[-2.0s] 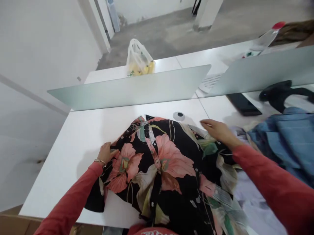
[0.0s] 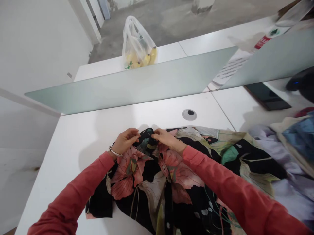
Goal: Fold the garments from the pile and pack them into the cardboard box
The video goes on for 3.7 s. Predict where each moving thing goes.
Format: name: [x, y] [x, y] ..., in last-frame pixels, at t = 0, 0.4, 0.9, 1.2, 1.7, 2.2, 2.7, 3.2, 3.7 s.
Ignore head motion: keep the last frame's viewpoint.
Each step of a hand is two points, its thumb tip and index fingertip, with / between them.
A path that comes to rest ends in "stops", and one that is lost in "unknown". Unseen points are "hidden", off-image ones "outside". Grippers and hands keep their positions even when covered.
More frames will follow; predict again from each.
black floral shirt: [169, 181] [168, 182] [165, 182] [164, 176] [164, 159] [165, 165] [166, 170] [169, 173] [163, 176]
left hand: [138, 138]/[139, 133] [133, 141]/[139, 136] [126, 130]/[134, 125] [129, 119]/[135, 118] [134, 108]/[135, 106] unknown
right hand: [151, 138]/[152, 136] [151, 140]/[150, 138] [160, 139]/[157, 137] [167, 135]/[163, 132] [167, 107]/[167, 103] [172, 99]/[174, 97] [228, 138]/[233, 142] outside/[246, 217] outside

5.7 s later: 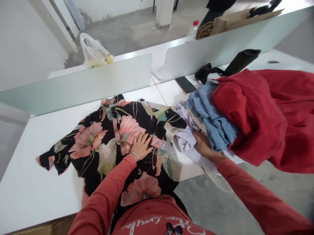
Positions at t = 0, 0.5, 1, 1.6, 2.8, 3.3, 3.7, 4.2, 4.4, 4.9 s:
black floral shirt: [123, 147] [125, 147] [120, 150] [114, 151] hidden [107, 149] [114, 152] [116, 151] [114, 148] [117, 150]
pile of mixed garments: [231, 117] [246, 106] [191, 118] stops
left hand: [152, 148]/[151, 138] [142, 145]/[142, 135] [83, 133]/[78, 130] [115, 128]/[114, 119] [159, 129]/[158, 121] [102, 156]/[97, 148] [98, 142]/[94, 136] [107, 110]/[109, 110] [133, 108]/[137, 102] [112, 124]/[111, 124]
right hand: [196, 142]/[191, 133] [215, 131]/[210, 124] [150, 124]/[153, 117] [157, 124]/[160, 116] unknown

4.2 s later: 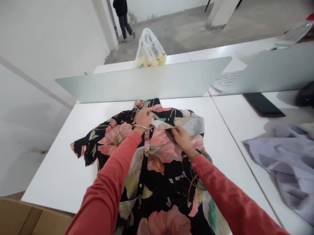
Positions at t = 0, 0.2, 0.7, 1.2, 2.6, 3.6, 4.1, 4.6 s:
left hand: [153, 114]/[155, 115] [201, 124]/[209, 117] [150, 129]/[148, 128] [149, 129]/[149, 129] [150, 131]/[150, 132] [158, 147]/[156, 136] [160, 144]/[159, 134] [204, 164]/[203, 154]
right hand: [174, 129]/[172, 131] [220, 135]/[207, 131] [156, 122]/[154, 123] [154, 121]/[154, 123] [153, 119]/[149, 119] [152, 111]/[150, 110] [292, 147]/[289, 147] [279, 141]/[282, 141]

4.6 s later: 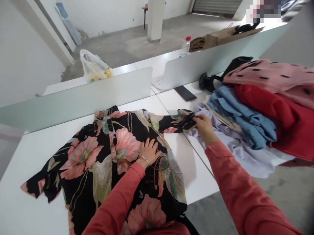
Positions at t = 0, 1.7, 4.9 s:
black floral shirt: [120, 166] [127, 166] [104, 177]
right hand: [192, 118]/[193, 117] [157, 133]/[159, 131] [49, 179]/[52, 178]

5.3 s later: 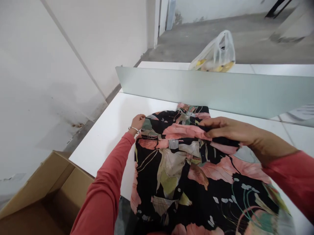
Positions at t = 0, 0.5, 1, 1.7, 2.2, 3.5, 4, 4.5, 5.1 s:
black floral shirt: [191, 168] [196, 163] [193, 166] [194, 155] [194, 154] [194, 160] [194, 160] [193, 161] [190, 166]
left hand: [145, 119]/[147, 118] [155, 124]/[157, 126] [145, 112]/[147, 113] [151, 117]/[155, 119] [144, 110]/[146, 112] [148, 120]/[147, 120] [146, 111]/[146, 111] [148, 116]/[149, 117] [149, 117]/[147, 110]
right hand: [203, 135]/[198, 135] [188, 176]/[186, 180] unknown

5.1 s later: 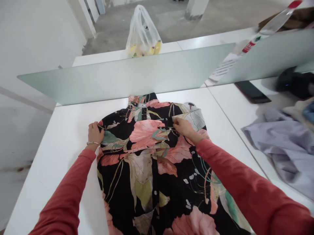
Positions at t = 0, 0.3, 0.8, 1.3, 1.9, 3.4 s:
black floral shirt: [157, 163] [158, 160] [161, 162] [161, 160] [167, 164] [169, 158]
left hand: [102, 129]/[97, 121] [109, 134]/[109, 127] [108, 153]/[109, 144] [96, 159]/[91, 150] [149, 234]/[147, 226] unknown
right hand: [174, 124]/[174, 124] [177, 124]/[176, 125] [162, 139]/[163, 132] [163, 139]/[163, 130] outside/[194, 230] [258, 195]/[259, 188]

